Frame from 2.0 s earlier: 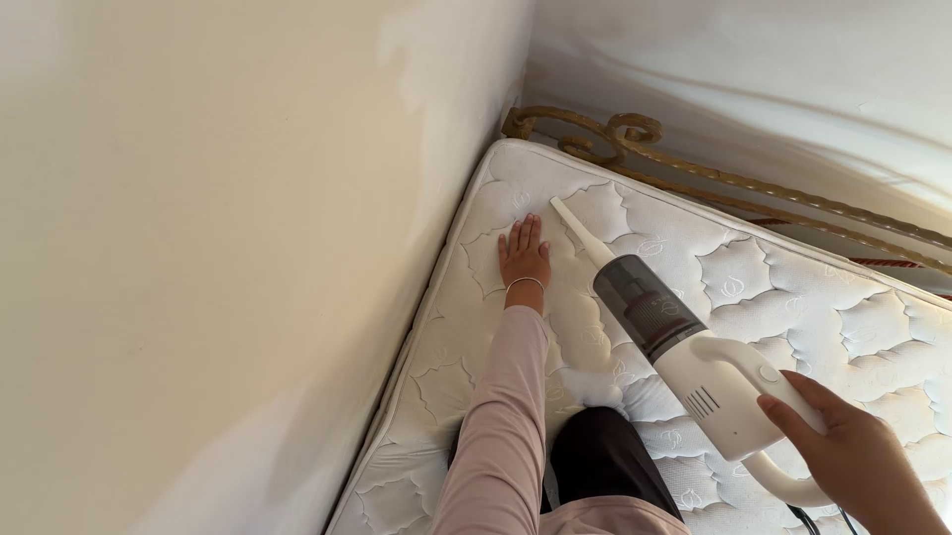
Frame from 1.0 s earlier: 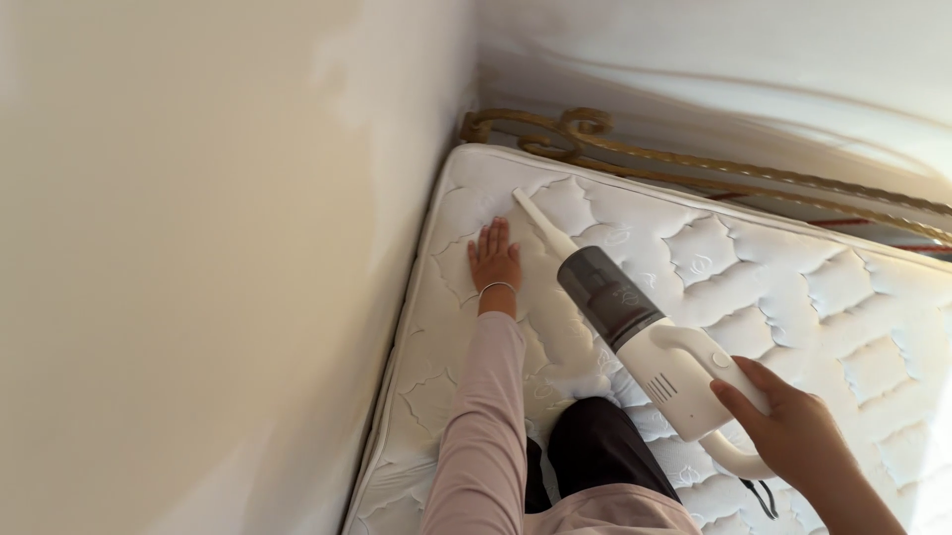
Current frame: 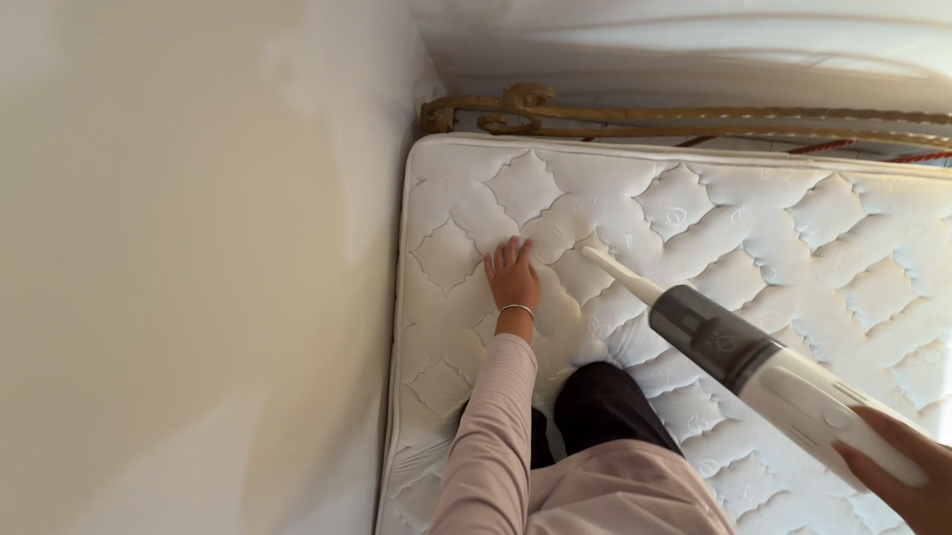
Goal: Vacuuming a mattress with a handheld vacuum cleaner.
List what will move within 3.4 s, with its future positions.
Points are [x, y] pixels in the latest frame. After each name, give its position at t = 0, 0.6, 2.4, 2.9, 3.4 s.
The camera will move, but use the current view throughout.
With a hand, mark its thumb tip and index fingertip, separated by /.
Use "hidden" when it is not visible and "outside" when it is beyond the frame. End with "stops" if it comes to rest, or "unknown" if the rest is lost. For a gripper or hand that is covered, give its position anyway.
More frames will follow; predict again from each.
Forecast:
white corded handheld vacuum cleaner: [771, 377] [754, 343] hidden [873, 284] [863, 295]
left hand: [528, 266]/[528, 243] [535, 244]/[551, 218] [668, 243]/[664, 210] [659, 251]/[656, 219] [660, 250]/[658, 218]
right hand: [800, 446]/[811, 403] [820, 418]/[827, 368] unknown

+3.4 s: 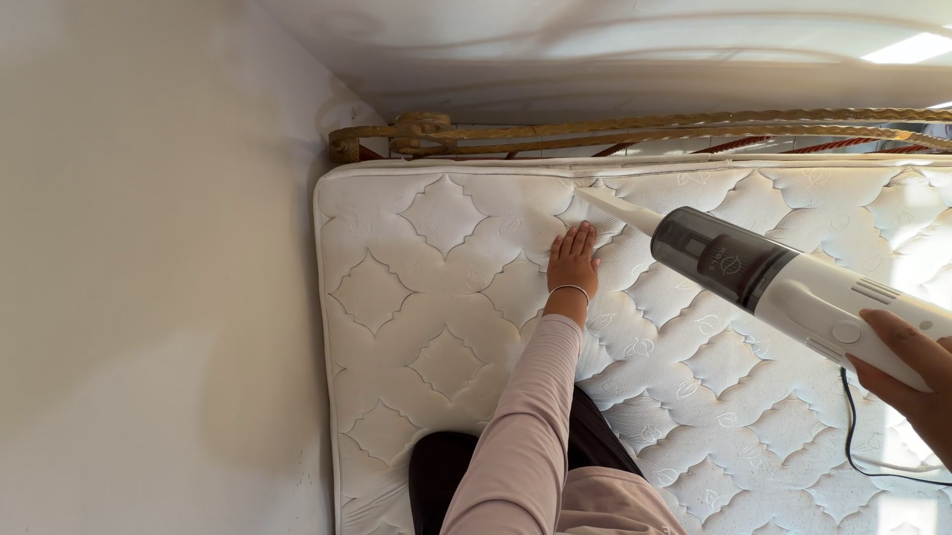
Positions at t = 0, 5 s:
left hand: [598, 258]/[592, 226] [575, 258]/[575, 226]

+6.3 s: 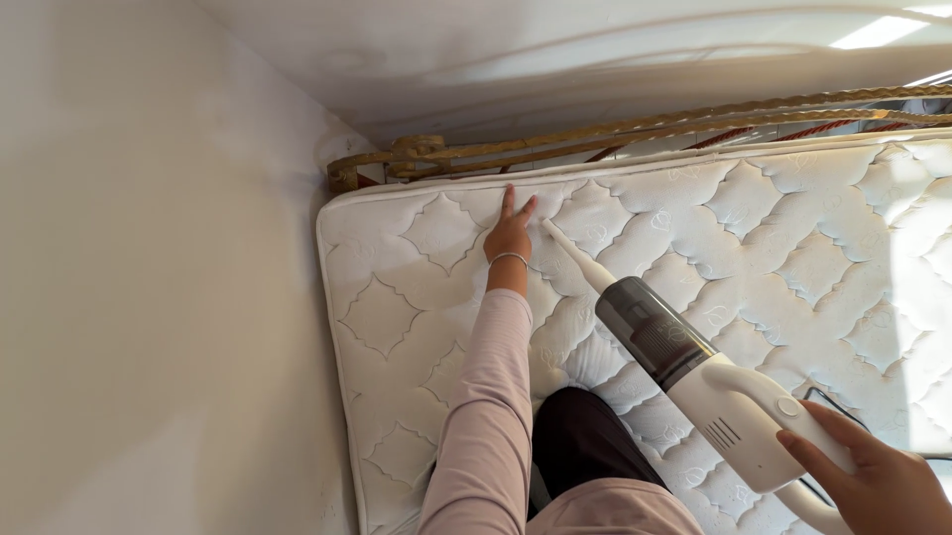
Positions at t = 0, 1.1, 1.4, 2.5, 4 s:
white corded handheld vacuum cleaner: [704, 386] [733, 384] [767, 388] [724, 392] [623, 445]
left hand: [513, 228]/[534, 199] [508, 230]/[528, 197] [543, 229]/[529, 195] [535, 246]/[528, 196] [419, 444]/[421, 414]
right hand: [789, 443]/[810, 417] [812, 436]/[826, 407] [821, 441]/[830, 409] [806, 448]/[819, 414] [664, 493]/[658, 482]

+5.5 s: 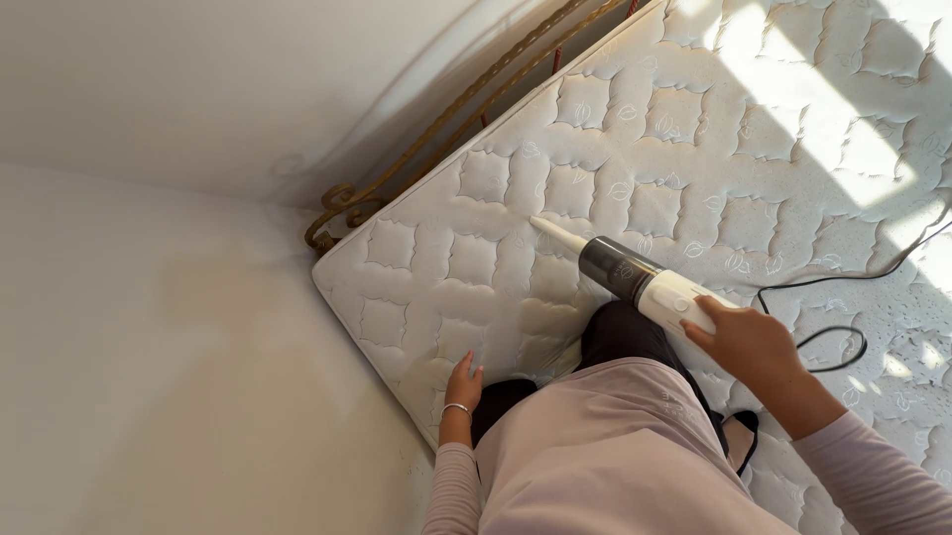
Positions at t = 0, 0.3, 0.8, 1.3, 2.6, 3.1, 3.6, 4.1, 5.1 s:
white corded handheld vacuum cleaner: [657, 294] [699, 289] [675, 281] [729, 297] [742, 158] [785, 214] [740, 196] [759, 196] [716, 188]
left hand: [481, 365]/[471, 347] [488, 364]/[477, 348] [510, 349]/[501, 332] [507, 345]/[498, 329] [577, 176]/[574, 154] [588, 175]/[582, 147] [586, 178]/[581, 155] [587, 178]/[580, 156] [572, 167]/[560, 149]
right hand: [683, 327]/[699, 299] [733, 317]/[753, 292] [711, 315]/[730, 292] [770, 320]/[790, 305] [801, 191]/[815, 163] [839, 258]/[843, 231] [806, 244]/[794, 215] [810, 237]/[820, 210] [773, 235]/[777, 199]

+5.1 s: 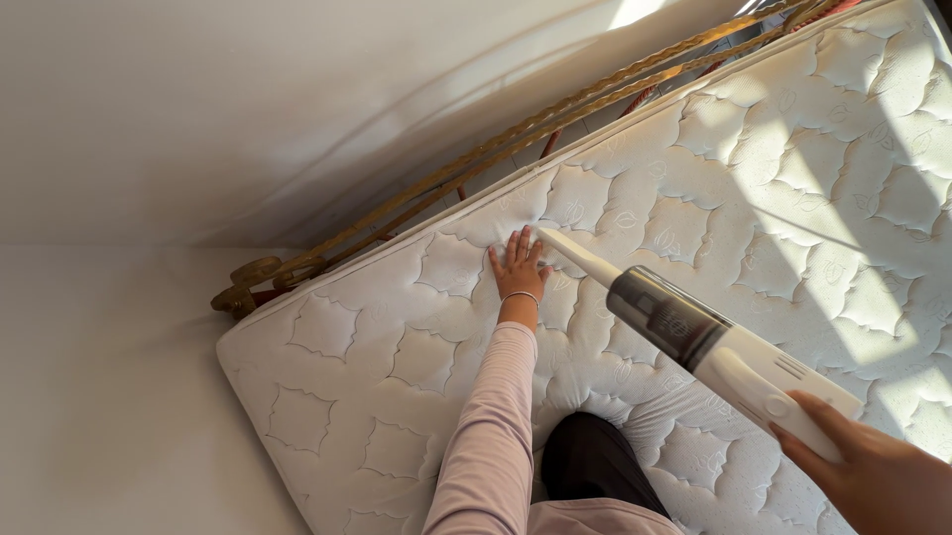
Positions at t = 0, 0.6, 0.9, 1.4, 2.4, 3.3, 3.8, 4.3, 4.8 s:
white corded handheld vacuum cleaner: [720, 357] [717, 318] [715, 315] [712, 338] [629, 355] [602, 329] [631, 368] [650, 354] [725, 311]
left hand: [550, 268]/[539, 242] [549, 269]/[537, 245] [548, 270]/[537, 246] [549, 269]/[537, 245] [523, 235]/[518, 211] [513, 244]/[511, 220] [514, 245]/[510, 220] [512, 245]/[510, 220] [508, 261]/[504, 234]
right hand: [785, 445]/[793, 396] [764, 406]/[768, 358] [762, 405]/[764, 357] [763, 412]/[776, 369] [727, 395]/[710, 392] [696, 357]/[664, 358] [733, 401]/[703, 404] [724, 394]/[721, 379] [770, 362]/[786, 346]

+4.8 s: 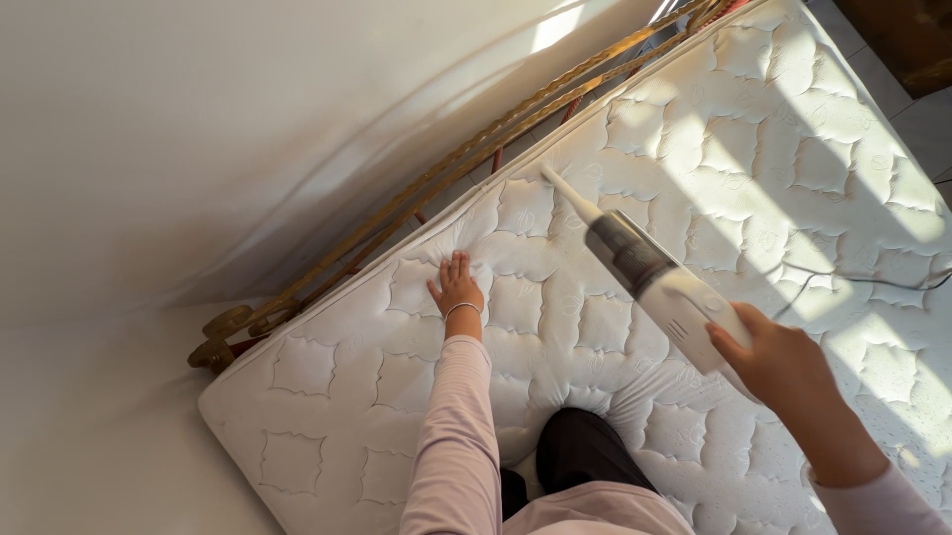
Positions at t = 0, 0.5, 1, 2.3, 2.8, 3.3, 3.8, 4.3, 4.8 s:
white corded handheld vacuum cleaner: [666, 293] [687, 263] [660, 247] [798, 211] [861, 167] [835, 148] [866, 136] [841, 161] [718, 205]
left hand: [473, 278]/[466, 253] [456, 436]/[446, 411] [399, 510]/[383, 484] [509, 414]/[487, 394] [507, 416]/[483, 398] [500, 419]/[477, 401] [503, 418]/[480, 402] [508, 414]/[485, 399] [487, 437]/[464, 428]
right hand: [710, 331]/[724, 315] [728, 284]/[739, 295] [711, 229]/[704, 254] [845, 234]/[841, 237] [901, 196]/[908, 171] [875, 173]/[894, 159] [899, 164]/[917, 138] [897, 168]/[898, 176] [791, 190]/[784, 218]

